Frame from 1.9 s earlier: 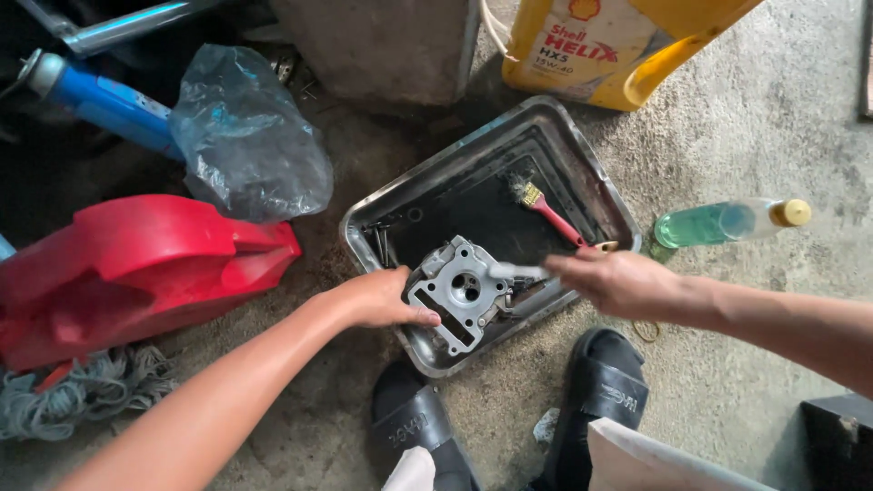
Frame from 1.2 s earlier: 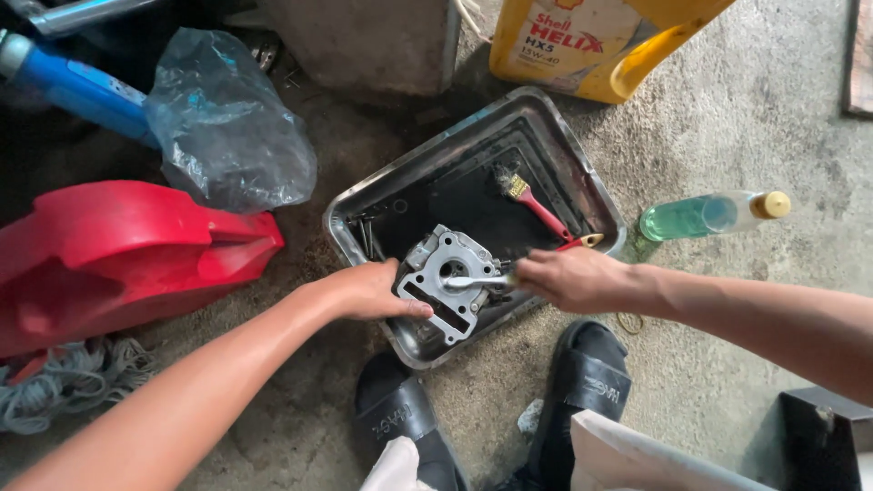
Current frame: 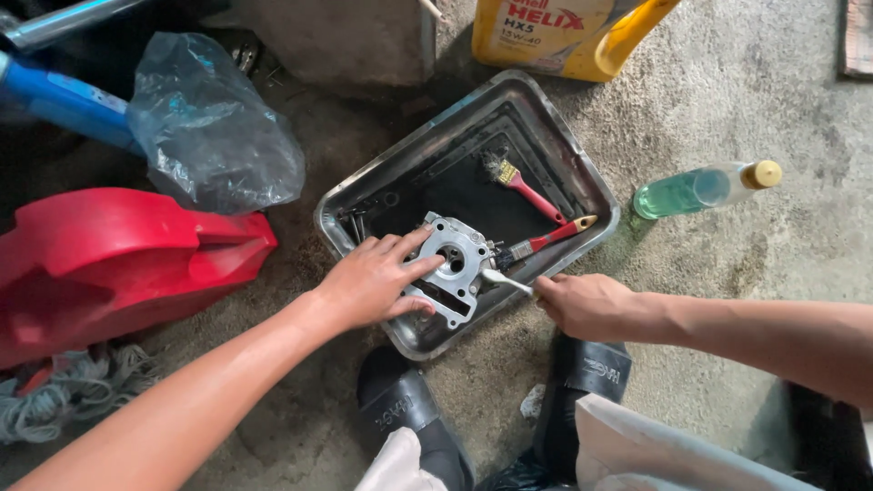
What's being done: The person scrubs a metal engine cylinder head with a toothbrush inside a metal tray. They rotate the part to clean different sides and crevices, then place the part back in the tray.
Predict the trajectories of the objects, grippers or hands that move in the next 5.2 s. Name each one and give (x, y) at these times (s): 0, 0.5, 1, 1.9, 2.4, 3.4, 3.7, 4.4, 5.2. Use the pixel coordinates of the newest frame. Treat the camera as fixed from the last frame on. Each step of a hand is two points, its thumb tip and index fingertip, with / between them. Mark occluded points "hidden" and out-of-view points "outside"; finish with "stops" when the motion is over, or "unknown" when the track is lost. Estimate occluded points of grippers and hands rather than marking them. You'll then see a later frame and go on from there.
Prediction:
silver engine cylinder head: (449, 267) (446, 269) (447, 268) (449, 265) (443, 259) (476, 231) (480, 222) (478, 221) (479, 215)
white and yellow toothbrush: (528, 291) (532, 272) (523, 283) (514, 278) (522, 261) (511, 218) (506, 248) (508, 246) (501, 249)
left hand: (428, 313)/(437, 259) (434, 314)/(437, 257) (431, 319)/(435, 257) (389, 301)/(435, 250) (409, 316)/(431, 245) (486, 249)/(433, 211) (487, 254)/(434, 207) (475, 258)/(429, 210) (477, 253)/(433, 202)
right hand: (547, 311)/(546, 298) (552, 300)/(554, 286) (539, 308)/(544, 293) (532, 296)/(540, 287) (534, 278)/(541, 277) (527, 248)/(539, 245) (535, 288)/(537, 272) (503, 276)/(513, 268) (503, 276)/(515, 262)

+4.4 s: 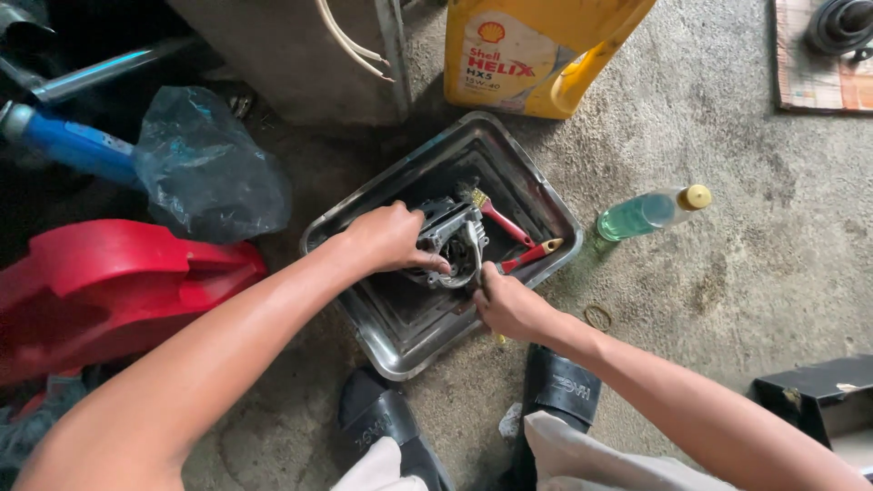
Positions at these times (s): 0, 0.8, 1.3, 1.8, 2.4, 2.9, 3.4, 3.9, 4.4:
white and yellow toothbrush: (479, 266) (471, 268) (473, 265) (452, 262) (456, 266) (480, 235) (478, 245) (469, 233) (477, 252)
right hand: (475, 294)/(485, 287) (473, 294)/(485, 280) (476, 293)/(486, 277) (456, 291)/(457, 268) (462, 293)/(458, 241) (481, 257)/(474, 211) (480, 275)/(470, 229) (479, 253)/(470, 222) (477, 266)/(472, 237)

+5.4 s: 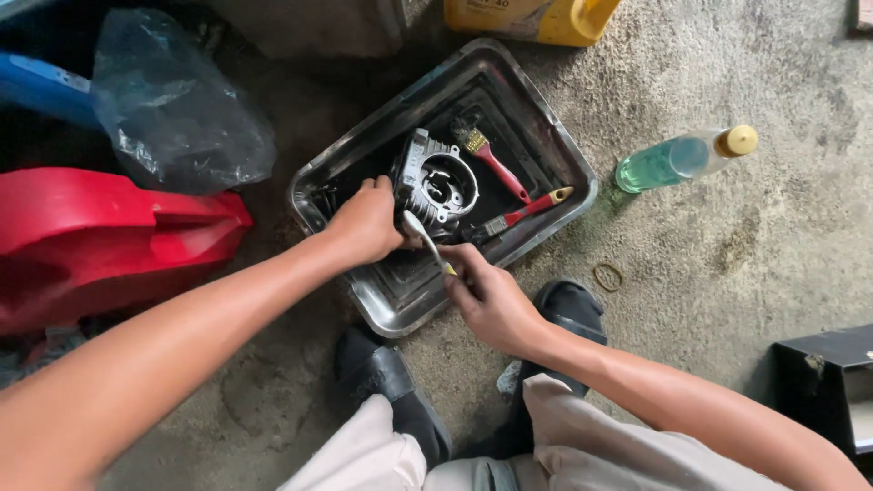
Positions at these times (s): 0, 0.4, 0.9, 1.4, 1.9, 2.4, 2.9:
silver engine cylinder head: (435, 183) (435, 186) (437, 190) (429, 189) (412, 202) (399, 211) (393, 220)
white and yellow toothbrush: (436, 255) (450, 251) (500, 236) (490, 230) (467, 249) (450, 268) (479, 244)
left hand: (420, 248)/(384, 192) (424, 250)/(382, 189) (430, 175)/(399, 170) (423, 178)/(403, 181) (391, 216)/(385, 198) (375, 231)/(373, 219) (368, 239)/(349, 230)
right hand: (448, 282)/(439, 251) (465, 281)/(450, 250) (495, 260)/(483, 259) (495, 261)/(490, 252) (487, 264)/(483, 250) (475, 277)/(469, 258) (486, 275)/(487, 253)

